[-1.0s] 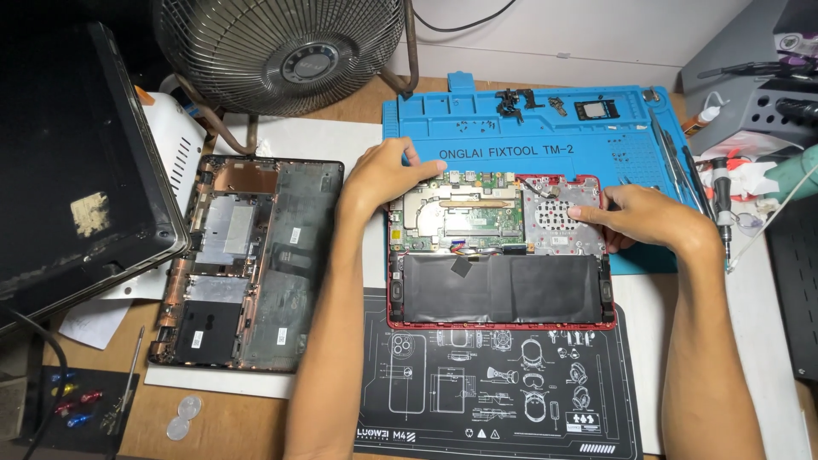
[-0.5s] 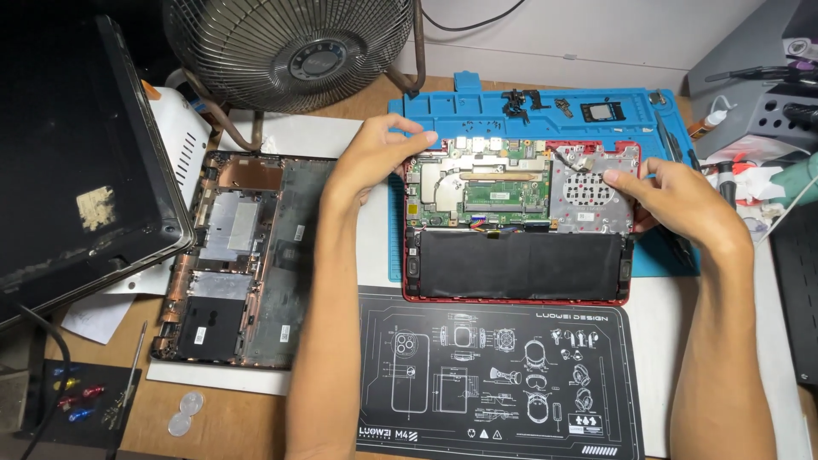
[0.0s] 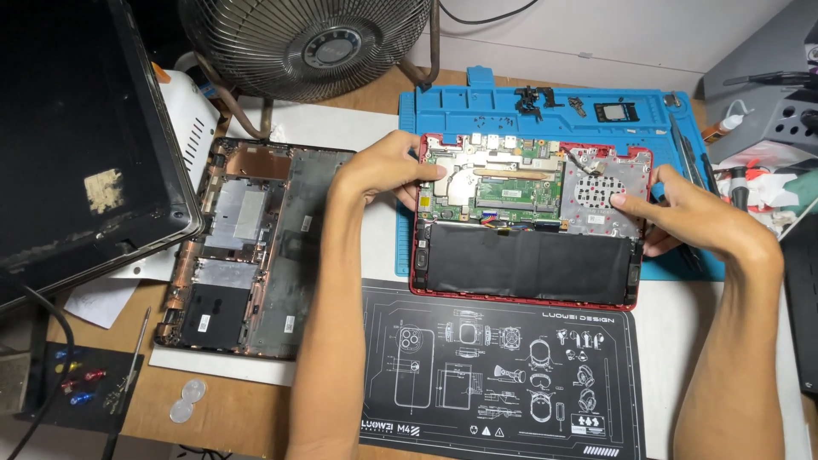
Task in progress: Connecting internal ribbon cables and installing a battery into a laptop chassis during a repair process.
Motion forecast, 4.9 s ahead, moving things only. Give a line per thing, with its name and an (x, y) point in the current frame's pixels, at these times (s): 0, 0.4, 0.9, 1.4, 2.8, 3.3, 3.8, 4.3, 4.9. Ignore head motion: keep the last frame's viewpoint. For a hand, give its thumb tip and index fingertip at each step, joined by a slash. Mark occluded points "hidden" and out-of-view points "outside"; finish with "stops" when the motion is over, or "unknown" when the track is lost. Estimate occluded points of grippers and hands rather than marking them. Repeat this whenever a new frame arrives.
red laptop chassis with motherboard and battery: (529, 222) (530, 222) (533, 223) (429, 271) (261, 254) (267, 245) stops
left hand: (446, 172)/(434, 173) (449, 168)/(427, 161) (436, 203)/(420, 182) (332, 354)/(322, 337) (214, 387)/(186, 356) (285, 357)/(228, 312) (431, 293)/(440, 268) (464, 214)/(462, 190) (470, 211)/(475, 193)
right hand: (615, 198)/(643, 207) (613, 228)/(637, 224) (610, 211)/(633, 209) (484, 192)/(496, 178) (268, 164)/(273, 148) (309, 189)/(304, 174) (436, 209)/(433, 195) (443, 213)/(446, 201) (451, 227)/(456, 215)

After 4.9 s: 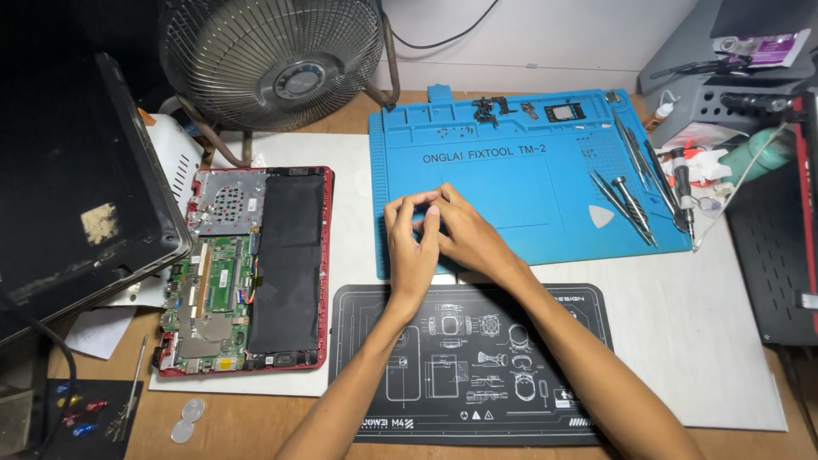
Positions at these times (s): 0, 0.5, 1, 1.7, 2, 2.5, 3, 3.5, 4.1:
laptop screen panel with bezel and red lid: (809, 198) (809, 198) outside outside outside (556, 257) (488, 253) (488, 254) (480, 256)
left hand: (436, 212)/(439, 196) (650, 222)/(653, 232) outside/(810, 218) (812, 244)/(788, 217) (715, 278)/(708, 261) (480, 271)/(485, 255) (422, 262)/(414, 241) (425, 259)/(412, 233) (420, 254)/(409, 232)
right hand: (422, 230)/(426, 218) (699, 292)/(693, 292) outside outside outside (623, 279)/(633, 233) (556, 259)/(561, 236) (543, 265)/(546, 251) (530, 284)/(550, 261)

